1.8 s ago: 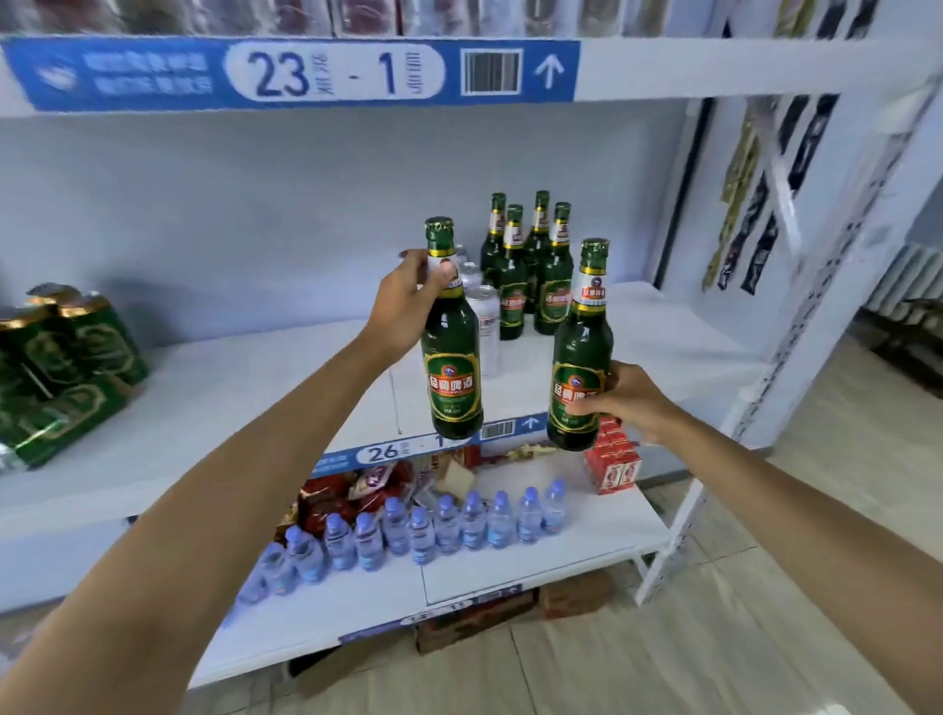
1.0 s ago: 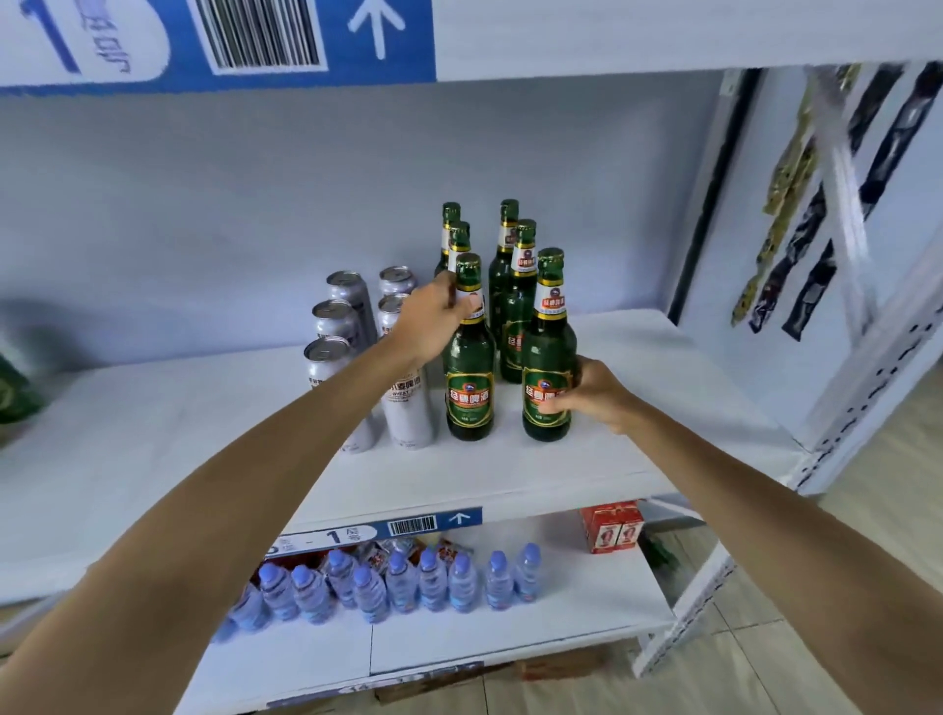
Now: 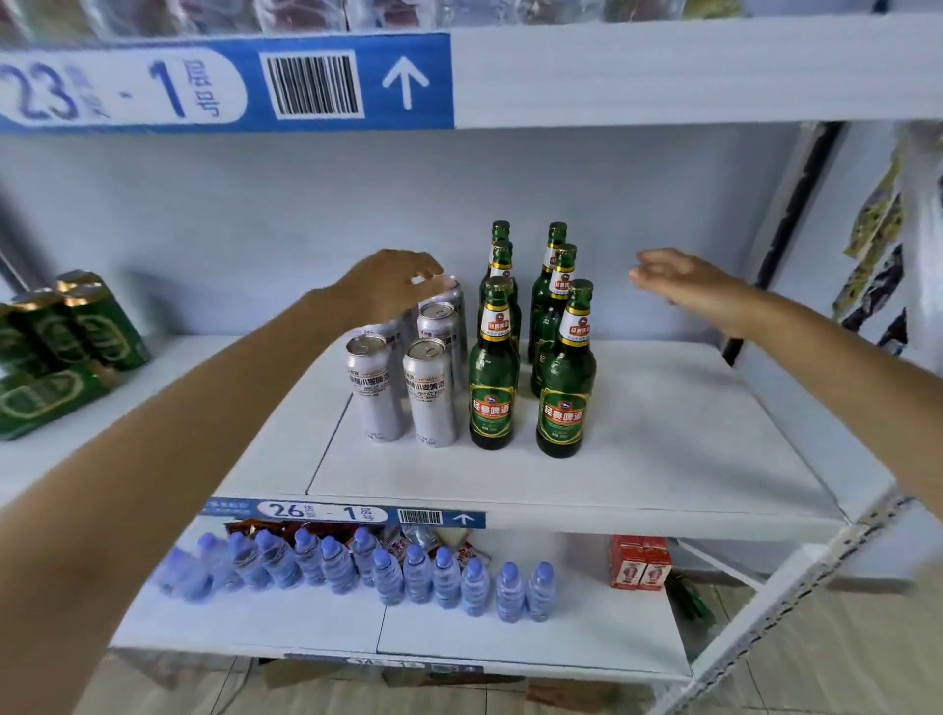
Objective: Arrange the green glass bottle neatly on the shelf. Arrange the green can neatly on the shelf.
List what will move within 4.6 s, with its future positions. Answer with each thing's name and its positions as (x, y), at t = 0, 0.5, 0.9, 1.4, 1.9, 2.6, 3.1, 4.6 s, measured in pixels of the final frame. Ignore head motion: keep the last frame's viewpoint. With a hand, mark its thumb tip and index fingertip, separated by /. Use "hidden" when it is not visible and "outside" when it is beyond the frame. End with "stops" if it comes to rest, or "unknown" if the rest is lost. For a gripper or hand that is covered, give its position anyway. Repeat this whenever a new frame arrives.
green beer can with gold rim: hidden outside outside outside outside outside outside (473, 403)
green beer can with gold rim: (52, 398) (52, 398) (52, 398) (52, 398) (52, 398) (64, 405) (101, 417) (632, 459)
left hand: (451, 275)/(442, 275) (310, 323)/(301, 324) (113, 361)/(119, 362) outside outside outside (16, 389)/(26, 384) (487, 370)/(504, 338)
right hand: (624, 274)/(633, 258) (423, 270)/(443, 247) (217, 324)/(247, 306) (55, 367)/(95, 354) (17, 376)/(62, 391) (5, 410)/(55, 401) (34, 435)/(104, 414) (567, 489)/(632, 459)

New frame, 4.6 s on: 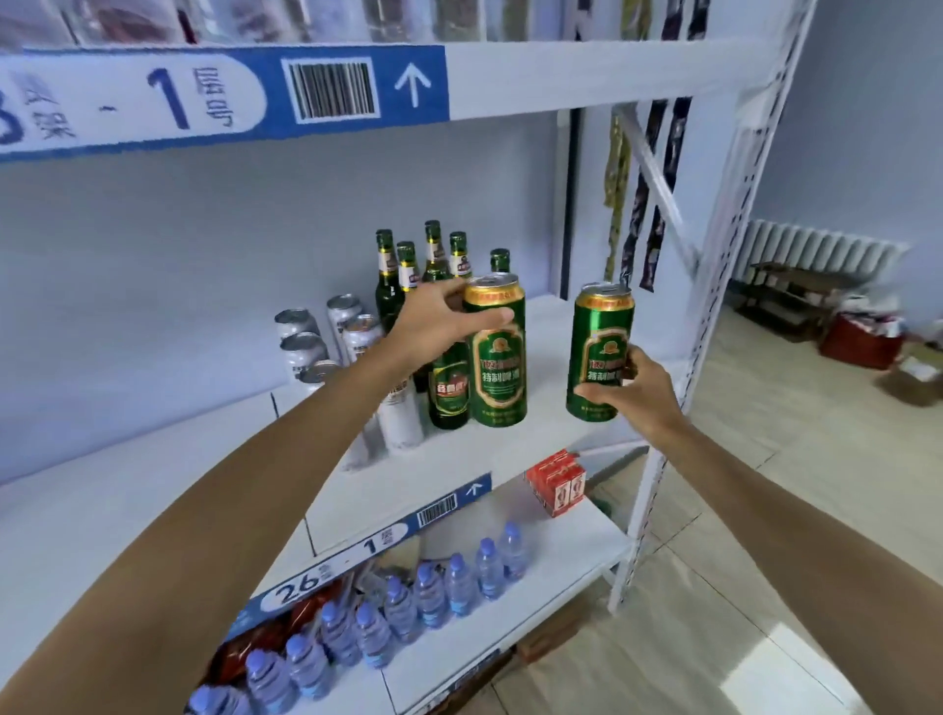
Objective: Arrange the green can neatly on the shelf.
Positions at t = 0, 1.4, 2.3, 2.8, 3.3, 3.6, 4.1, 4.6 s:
green beer can with gold rim: (497, 351) (521, 270) (495, 284) stops
green beer can with gold rim: (598, 354) (532, 285) (511, 291) stops
left hand: (506, 315)/(494, 294) (524, 261)/(499, 255) (495, 278)/(466, 272) (505, 260)/(477, 252) (532, 219)/(508, 215) (481, 227)/(452, 227) (273, 366)/(249, 360) outside
right hand: (577, 390)/(600, 352) (533, 302)/(540, 280) (523, 310)/(520, 288) (528, 289)/(529, 262) (536, 234)/(538, 236) (497, 219)/(489, 217) (296, 329)/(295, 305) (33, 441)/(61, 417)

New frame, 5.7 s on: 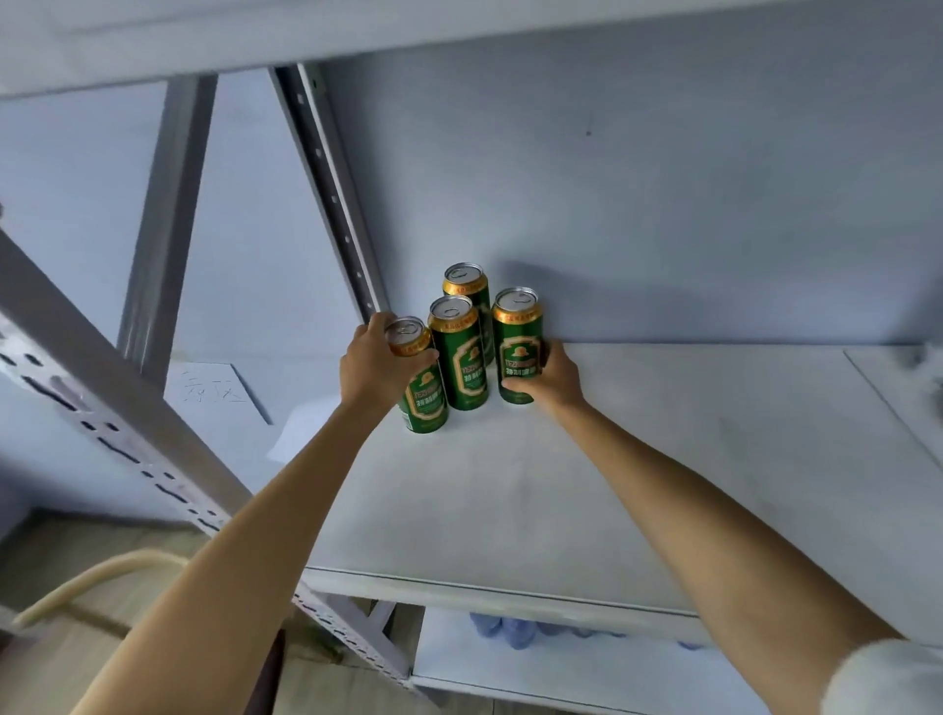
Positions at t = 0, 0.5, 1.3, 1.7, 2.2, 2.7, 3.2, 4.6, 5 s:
green beer can with gold rim: (418, 377) (508, 397) outside outside outside outside outside outside outside
green beer can with gold rim: (519, 345) (679, 390) outside outside outside outside outside outside outside
left hand: (435, 351)/(399, 321) (541, 379)/(497, 326) outside outside outside outside outside outside outside
right hand: (502, 388)/(531, 353) (668, 442)/(684, 403) outside outside outside outside outside outside outside

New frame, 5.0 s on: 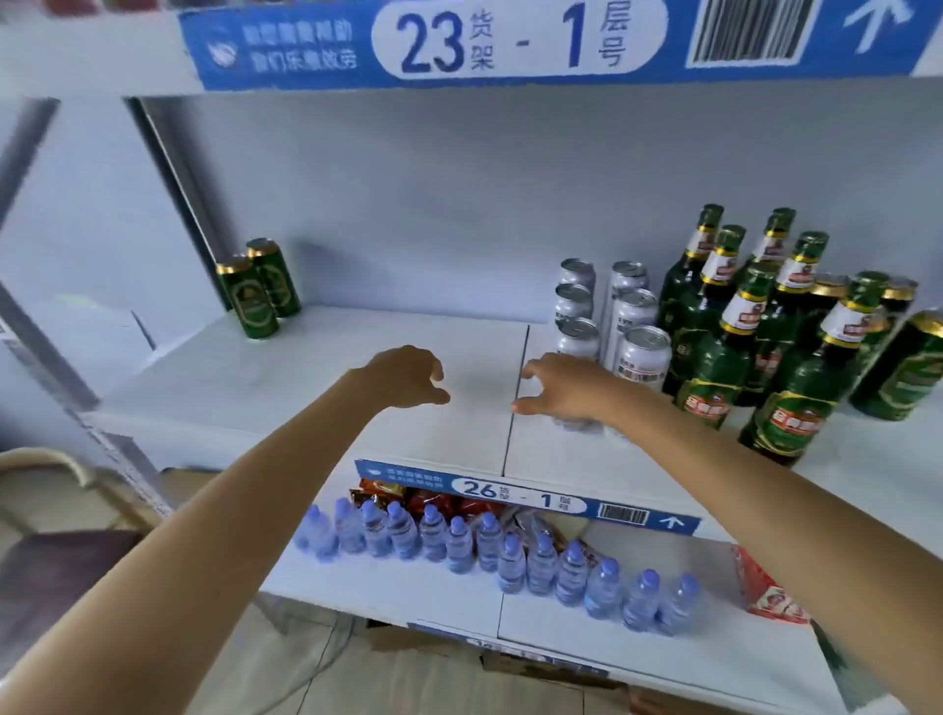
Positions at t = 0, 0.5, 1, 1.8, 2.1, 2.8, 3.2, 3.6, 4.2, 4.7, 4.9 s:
green beer can with gold rim: (248, 298) (248, 298) (247, 296) (190, 298) (214, 300) (375, 376) (569, 474) (810, 488) (909, 432) (876, 418) (875, 418)
green beer can with gold rim: (274, 277) (274, 277) (274, 277) (272, 278) (291, 294) (464, 399) (713, 516) outside outside (931, 426) outside
left hand: (449, 392)/(440, 375) (239, 330)/(233, 322) (243, 273)/(223, 262) (186, 270)/(174, 263) (207, 279)/(204, 266) (371, 357)/(378, 331) (597, 473)/(600, 423) (892, 490)/(865, 438) outside/(942, 393) outside/(903, 371) outside/(893, 370)
right hand: (510, 404)/(523, 371) (317, 342)/(339, 317) (278, 316)/(308, 308) (253, 301)/(279, 286) (267, 312)/(298, 299) (421, 425)/(465, 411) (658, 550)/(720, 530) (911, 567)/outside outside (934, 460)/outside outside

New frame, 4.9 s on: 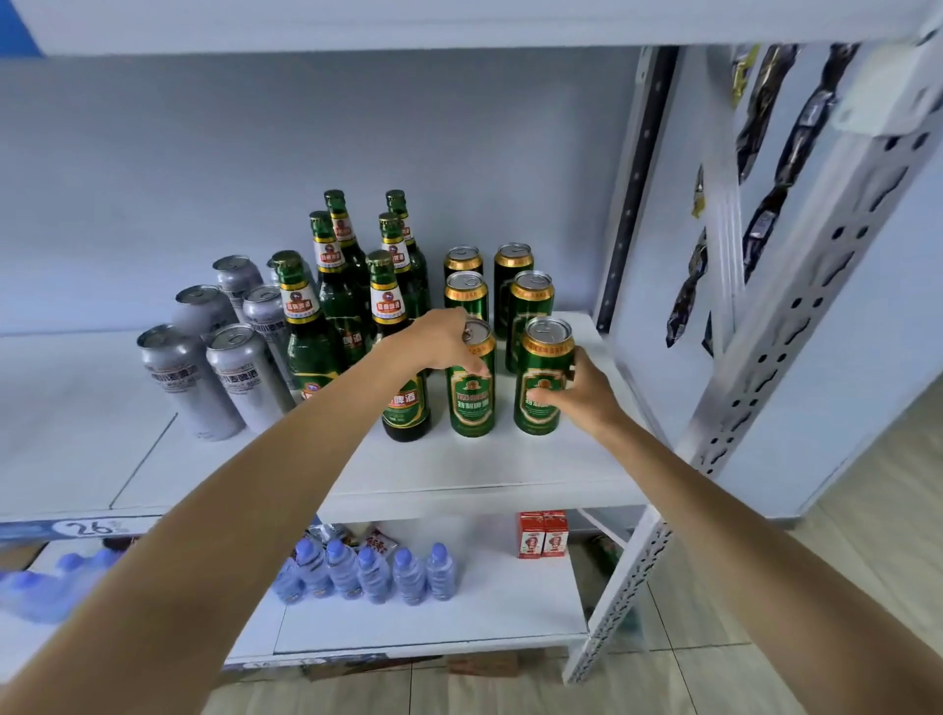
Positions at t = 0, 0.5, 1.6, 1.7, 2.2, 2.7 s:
green beer can with gold rim: (466, 296) (466, 296) (463, 304) (460, 302) (450, 317) (450, 317)
green beer can with gold rim: (529, 305) (529, 305) (519, 312) (518, 314) (495, 318) (495, 318)
left hand: (488, 374)/(471, 335) (485, 373)/(465, 332) (467, 302)/(462, 273) (467, 278)/(455, 262) (329, 257)/(319, 258) (316, 282)/(315, 262)
right hand: (532, 400)/(554, 361) (524, 383)/(546, 347) (509, 297)/(509, 276) (504, 293)/(512, 264) (375, 258)/(383, 236) (376, 283)/(369, 255)

